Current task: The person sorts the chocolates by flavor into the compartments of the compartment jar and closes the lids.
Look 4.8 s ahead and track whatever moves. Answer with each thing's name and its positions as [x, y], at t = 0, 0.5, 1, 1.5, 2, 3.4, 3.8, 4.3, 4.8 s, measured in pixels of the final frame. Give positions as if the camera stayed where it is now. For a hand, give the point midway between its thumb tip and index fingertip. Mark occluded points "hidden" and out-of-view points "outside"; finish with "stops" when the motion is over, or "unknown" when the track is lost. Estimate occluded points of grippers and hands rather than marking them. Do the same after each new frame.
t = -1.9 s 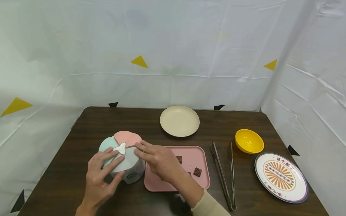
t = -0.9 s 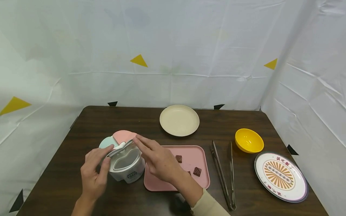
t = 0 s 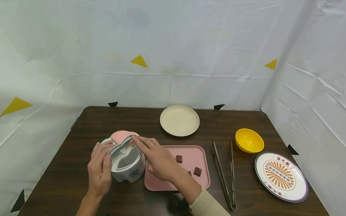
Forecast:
metal tongs: [227, 173] [227, 173] [227, 173] [226, 167] [226, 166] [195, 162] [194, 165] [194, 165] [196, 160]
square brown chocolate: [179, 159] [179, 159] [179, 159] [179, 159] [179, 159] [179, 159] [179, 159] [180, 157] [182, 150]
right hand: [143, 143] [161, 146] [217, 151] [225, 165] [227, 168] [201, 164] [199, 166] [199, 166] [201, 162]

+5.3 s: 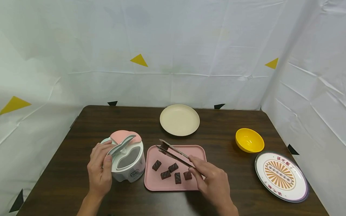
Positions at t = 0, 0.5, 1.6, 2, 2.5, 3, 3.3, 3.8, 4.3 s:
metal tongs: [183, 158] [154, 159] [153, 158] [183, 160] [208, 168] [213, 173] [213, 173] [213, 173] [208, 165]
square brown chocolate: [164, 146] [135, 152] hidden hidden hidden hidden hidden hidden hidden
square brown chocolate: [197, 171] [197, 171] [197, 171] [197, 171] [197, 171] [197, 171] [198, 169] [199, 166] [191, 155]
right hand: [190, 160] [166, 164] [167, 162] [190, 160] [215, 169] [218, 174] [219, 175] [219, 174] [215, 166]

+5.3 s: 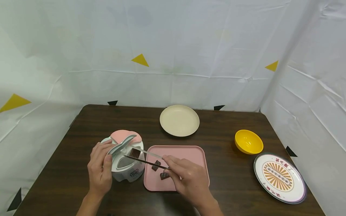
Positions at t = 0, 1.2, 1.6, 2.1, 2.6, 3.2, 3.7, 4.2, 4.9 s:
metal tongs: [154, 160] [165, 158] [195, 158] [206, 170] [207, 178] [207, 179] [207, 173] [199, 164] [177, 157]
square brown chocolate: [187, 176] [187, 176] [187, 176] [187, 176] [187, 176] [186, 175] [186, 167] [175, 156] [157, 150]
right hand: [165, 162] [176, 159] [202, 160] [211, 170] [212, 177] [213, 177] [214, 174] [208, 166] [185, 158]

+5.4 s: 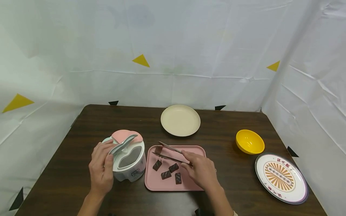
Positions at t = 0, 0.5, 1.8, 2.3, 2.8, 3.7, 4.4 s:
metal tongs: [176, 155] [174, 155] [161, 156] [156, 159] [153, 160] [158, 159] [213, 158]
square brown chocolate: [158, 150] [159, 149] [141, 150] [135, 154] [134, 155] hidden hidden
right hand: [182, 156] [179, 154] [174, 158] [168, 160] [167, 161] [169, 160] [217, 160]

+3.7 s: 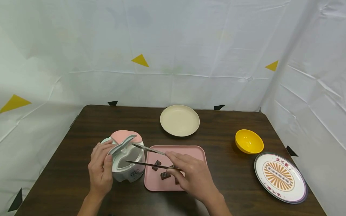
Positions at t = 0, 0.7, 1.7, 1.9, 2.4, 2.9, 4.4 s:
metal tongs: [157, 159] [212, 158] [231, 167] [230, 167] [229, 168] [228, 169] [230, 179]
right hand: [169, 160] [216, 160] [234, 168] [234, 168] [230, 170] [229, 171] [157, 151]

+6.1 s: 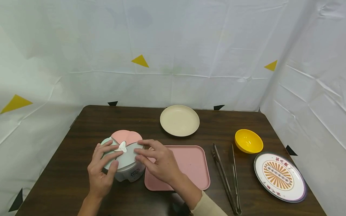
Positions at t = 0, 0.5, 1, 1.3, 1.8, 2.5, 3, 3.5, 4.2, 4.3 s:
left hand: [123, 154] [124, 155] [124, 155] [124, 156] [127, 156] [119, 155] [121, 163] [126, 163] [127, 161] [126, 160]
right hand: [139, 152] [139, 154] [140, 154] [140, 154] [137, 158] [137, 160] [136, 159] [141, 155] [143, 151] [142, 150]

